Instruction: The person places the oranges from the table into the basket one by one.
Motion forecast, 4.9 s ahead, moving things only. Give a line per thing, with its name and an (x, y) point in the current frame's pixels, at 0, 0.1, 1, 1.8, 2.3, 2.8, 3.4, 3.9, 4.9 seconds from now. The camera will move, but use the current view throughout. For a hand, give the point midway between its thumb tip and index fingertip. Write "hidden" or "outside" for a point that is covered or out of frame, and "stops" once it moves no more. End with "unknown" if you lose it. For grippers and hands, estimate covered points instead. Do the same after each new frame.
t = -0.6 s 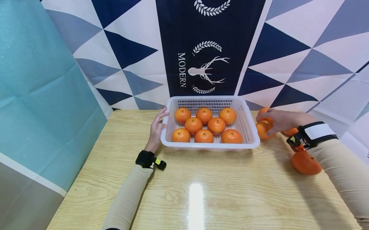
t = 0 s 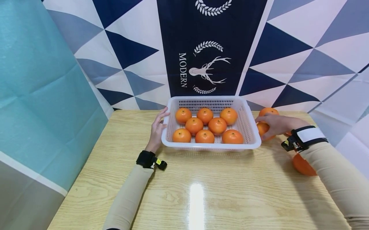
orange: (265, 130) (264, 130) (264, 130) (267, 121) (268, 111) (256, 106) (238, 102) (220, 102) (196, 106)
right hand: (264, 133) (263, 135) (263, 136) (271, 125) (271, 114) (257, 109) (240, 105) (221, 106) (198, 108)

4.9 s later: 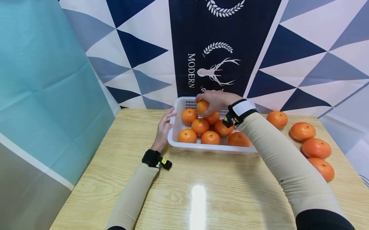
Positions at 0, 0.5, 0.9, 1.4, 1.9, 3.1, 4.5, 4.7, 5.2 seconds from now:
right hand: (205, 109) (203, 103) (203, 106) (202, 107) (204, 107) (205, 105) (254, 102) (262, 104) (277, 106)

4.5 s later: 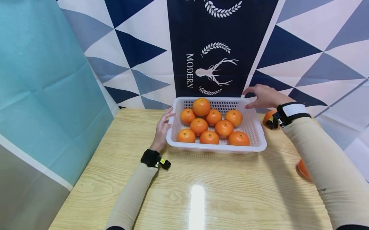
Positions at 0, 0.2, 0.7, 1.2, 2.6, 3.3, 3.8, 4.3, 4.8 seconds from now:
orange: (272, 119) (272, 119) (272, 119) (272, 119) (272, 119) (272, 119) (273, 118) (275, 110) (279, 98)
right hand: (251, 101) (260, 103) (275, 105) (274, 107) (274, 119) (275, 119) (274, 119) (279, 111) (282, 99)

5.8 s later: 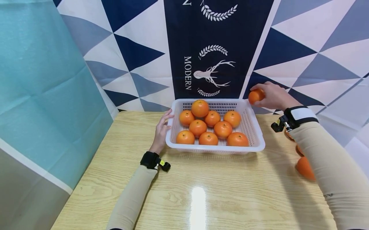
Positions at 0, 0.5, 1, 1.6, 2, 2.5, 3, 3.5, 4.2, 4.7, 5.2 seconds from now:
orange: (257, 97) (241, 98) (228, 101) (224, 104) (222, 107) stops
right hand: (260, 98) (244, 99) (231, 102) (227, 105) (224, 108) (224, 109) (226, 106) (232, 102) (259, 100) (283, 103) (299, 105)

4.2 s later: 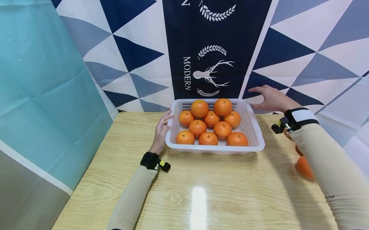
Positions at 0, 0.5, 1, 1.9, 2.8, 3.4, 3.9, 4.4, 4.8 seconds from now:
orange: (289, 134) (289, 134) (289, 134) (289, 134) (294, 129) (294, 129) (297, 121) (299, 111) (292, 110)
right hand: (258, 100) (282, 102) (298, 105) (297, 124) (295, 130) (294, 130) unknown

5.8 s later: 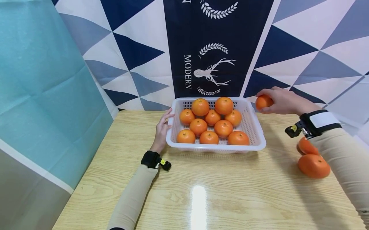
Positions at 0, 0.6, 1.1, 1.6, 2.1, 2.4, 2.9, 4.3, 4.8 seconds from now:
orange: (265, 103) (241, 109) (232, 113) (217, 114) (208, 117) (209, 119) (209, 122) stops
right hand: (267, 104) (242, 112) (234, 114) (219, 115) (209, 118) (210, 119) (211, 123) (213, 118) (220, 117)

